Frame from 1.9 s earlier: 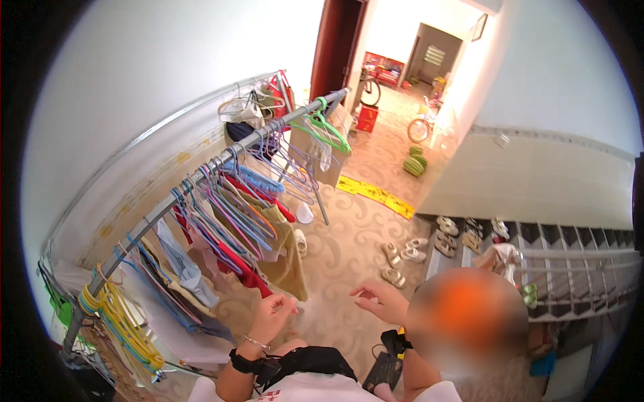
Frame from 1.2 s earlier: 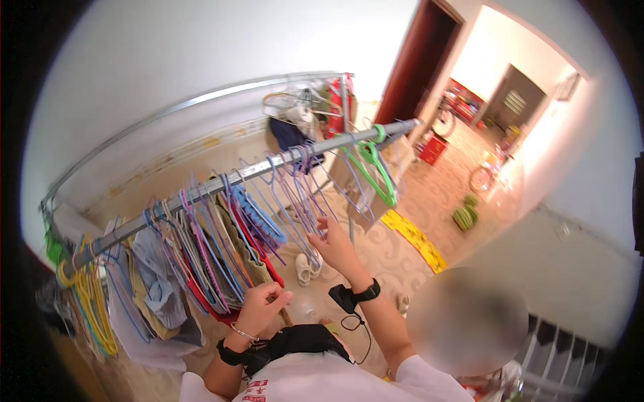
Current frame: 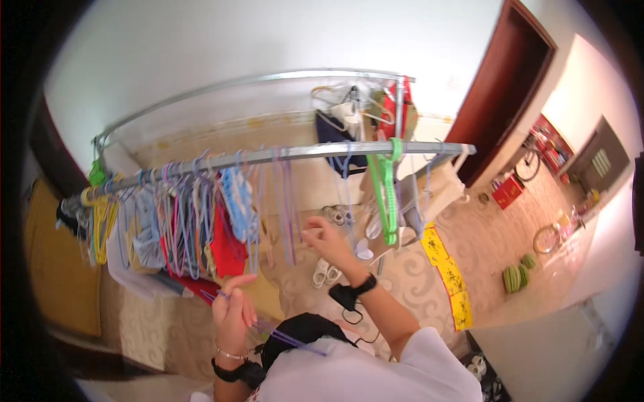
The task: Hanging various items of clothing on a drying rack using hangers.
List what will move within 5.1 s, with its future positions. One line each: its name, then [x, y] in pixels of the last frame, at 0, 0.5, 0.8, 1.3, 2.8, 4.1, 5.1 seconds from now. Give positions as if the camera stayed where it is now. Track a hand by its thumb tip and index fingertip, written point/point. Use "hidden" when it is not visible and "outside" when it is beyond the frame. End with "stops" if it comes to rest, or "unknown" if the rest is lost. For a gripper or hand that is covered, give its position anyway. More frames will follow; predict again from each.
purple wire hanger: [264, 324] [272, 315] [259, 295] [234, 321] [134, 349] [121, 336] [66, 315]
purple wire hanger: [293, 206] [310, 194] [310, 287] [270, 316] [137, 349] [124, 336] [68, 316]
white wire hanger: hidden hidden hidden hidden [182, 201] [162, 200] [73, 312]
left hand: [236, 288]/[250, 277] [248, 287]/[253, 269] [269, 282]/[272, 259] [252, 308]/[261, 297] [129, 339]/[132, 332] [115, 326]/[118, 322] [60, 314]/[63, 306]
right hand: [304, 234]/[306, 225] [317, 244]/[316, 237] [353, 317]/[348, 310] [322, 313]/[311, 308] [180, 223]/[185, 216] [158, 188]/[161, 194] [77, 315]/[78, 317]

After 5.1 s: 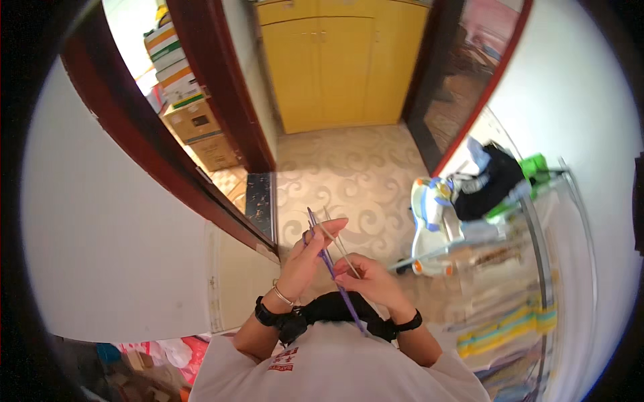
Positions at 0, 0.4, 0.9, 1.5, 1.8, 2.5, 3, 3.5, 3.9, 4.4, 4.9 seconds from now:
purple wire hanger: [333, 271] [289, 181] [253, 98] [196, 115] [159, 129] [115, 146] [100, 152] [106, 142] [90, 136] [102, 126] [84, 137]
purple wire hanger: [335, 274] [291, 180] [286, 91] [198, 113] [160, 127] [115, 145] [100, 151] [106, 142] [91, 135] [102, 125] [84, 136]
white wire hanger: [341, 248] [306, 190] [296, 92] [203, 120] [166, 133] [120, 150] [104, 154] [109, 143] [92, 138] [105, 123] [86, 136]
left hand: [319, 230]/[341, 224] [273, 157]/[283, 152] [259, 91]/[266, 90] [188, 113]/[190, 113] [154, 126]/[156, 126] [112, 148]/[111, 148] [96, 154]/[95, 154] [95, 150]/[92, 152] [87, 147]/[85, 148] [85, 138]/[84, 137] [79, 147]/[78, 149]
right hand: [343, 274]/[338, 269] [306, 201]/[301, 196] [294, 102]/[296, 103] [209, 118]/[207, 122] [175, 131]/[174, 134] [127, 145]/[131, 147] [111, 149]/[115, 151] [112, 139]/[113, 141] [96, 134]/[96, 136] [104, 129]/[103, 129] [87, 138]/[86, 138]

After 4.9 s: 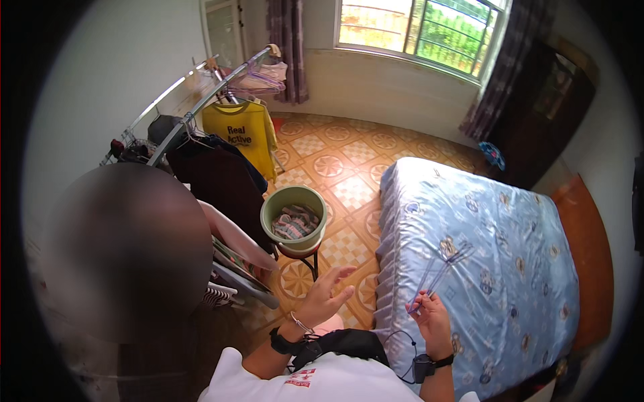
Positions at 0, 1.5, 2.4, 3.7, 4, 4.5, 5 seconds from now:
purple wire hanger: [435, 275] [215, 110] [219, 118] stops
purple wire hanger: [438, 276] [216, 109] [221, 117] stops
white wire hanger: [441, 278] [217, 105] [243, 90] [287, 133] [284, 131] [290, 133] [275, 123]
pink and grey striped shorts: [295, 222] [295, 222] [295, 222] [266, 178] [286, 144] [295, 124] [288, 120]
left hand: [353, 289]/[353, 270] [312, 170]/[302, 173] [279, 211]/[273, 214] [279, 194]/[274, 188] [273, 159]/[266, 151] [287, 134]/[282, 125] [282, 121]/[276, 114]
right hand: [426, 295]/[424, 293] [230, 115]/[227, 120] [255, 99]/[250, 102] [305, 118]/[301, 123] [303, 116]/[300, 121] [304, 118]/[307, 121] [297, 125]/[287, 121]

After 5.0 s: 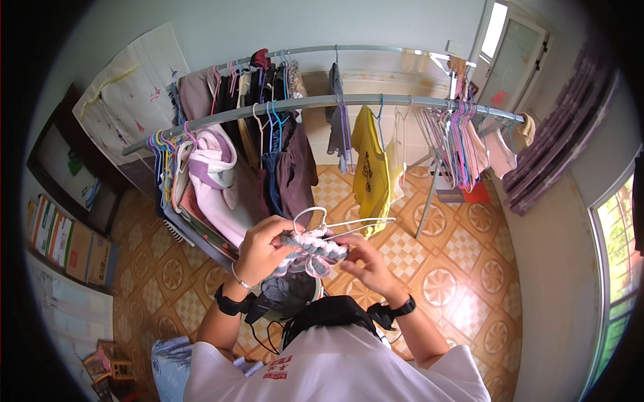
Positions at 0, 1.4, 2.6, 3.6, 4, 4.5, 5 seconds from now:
white wire hanger: [324, 228] [343, 260] [429, 129] [421, 125] stops
pink and grey striped shorts: [311, 252] [320, 269] [428, 143] [419, 142] stops
grey-blue plaid garment: [285, 294] [285, 294] [285, 294] [286, 295] [261, 261] [284, 239] [323, 308]
left hand: [294, 245]/[297, 230] [291, 259]/[283, 250] [269, 297]/[259, 288] [297, 301]/[299, 305] [255, 264]/[257, 261] [222, 245]/[235, 238] [289, 298]/[288, 298]
right hand: [343, 263]/[340, 245] [364, 266]/[364, 251] [453, 132]/[452, 130] [453, 282]/[454, 277] [328, 287]/[327, 266] [301, 239]/[294, 227] [367, 306]/[357, 276]

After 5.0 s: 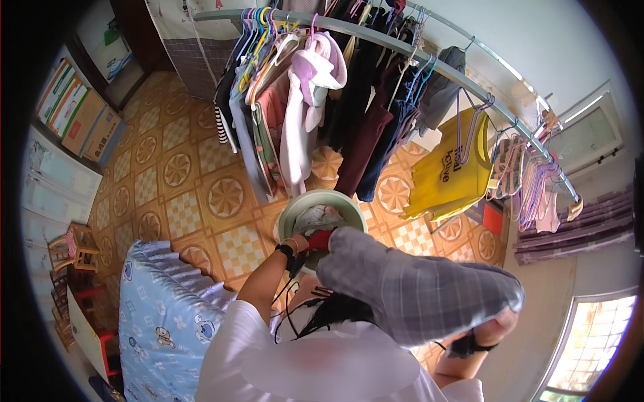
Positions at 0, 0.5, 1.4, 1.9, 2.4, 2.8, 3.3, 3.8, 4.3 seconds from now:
grey-blue plaid garment: [418, 291] [415, 288] [397, 247] [308, 239] [348, 246] stops
purple and white striped shorts: [320, 218] [308, 232] [307, 212] [265, 185] [418, 223] [455, 233] [448, 249] [441, 241] [428, 252]
left hand: [302, 247]/[299, 246] [305, 253]/[303, 258] [287, 208]/[292, 202] [247, 199]/[252, 179] [423, 216]/[424, 189] [452, 258]/[452, 242] [458, 248]/[468, 238] [427, 236]/[427, 221] [415, 246]/[424, 226]
right hand: [500, 305]/[491, 276] [488, 316]/[488, 302] [430, 265]/[421, 227] [334, 255]/[339, 238] [410, 253]/[426, 213] [457, 258]/[460, 238] [460, 266]/[465, 251] [467, 262]/[472, 252] [453, 267]/[450, 259]

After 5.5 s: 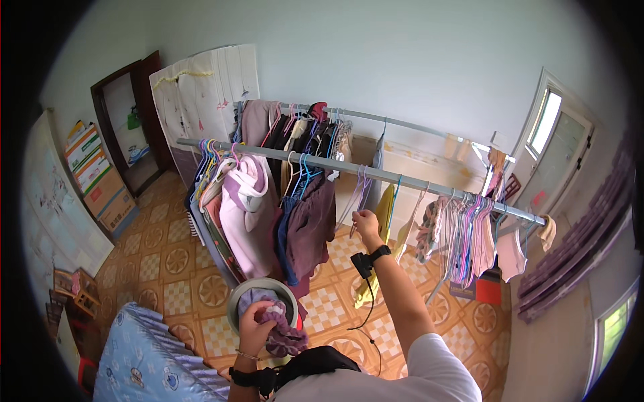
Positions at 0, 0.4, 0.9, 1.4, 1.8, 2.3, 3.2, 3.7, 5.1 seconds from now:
purple wire hanger: [361, 203] [376, 231] [375, 337] [380, 344] [391, 340] [349, 299] [388, 328] [429, 312] [432, 246]
purple and white striped shorts: [283, 331] [292, 326] [321, 316] [337, 335] [338, 331] [349, 311] [362, 334] [382, 323] [422, 270]
cream garment on pink hanger: [406, 232] [406, 232] [406, 232] [406, 232] [406, 232] [406, 232] [406, 232] [406, 232] [389, 226]
left hand: [276, 322]/[271, 305] [280, 308]/[272, 297] [318, 299]/[312, 290] [348, 322]/[339, 312] [348, 314]/[339, 304] [311, 291]/[298, 292] [342, 306]/[342, 297] [340, 302]/[340, 304] [386, 245]/[387, 232]
right hand: [352, 212]/[355, 214] [372, 272]/[373, 266] [384, 331]/[379, 329] [396, 341]/[381, 331] [360, 350]/[358, 334] [400, 323]/[403, 318] [393, 324]/[385, 326] [443, 318]/[439, 307] [434, 256]/[430, 247]

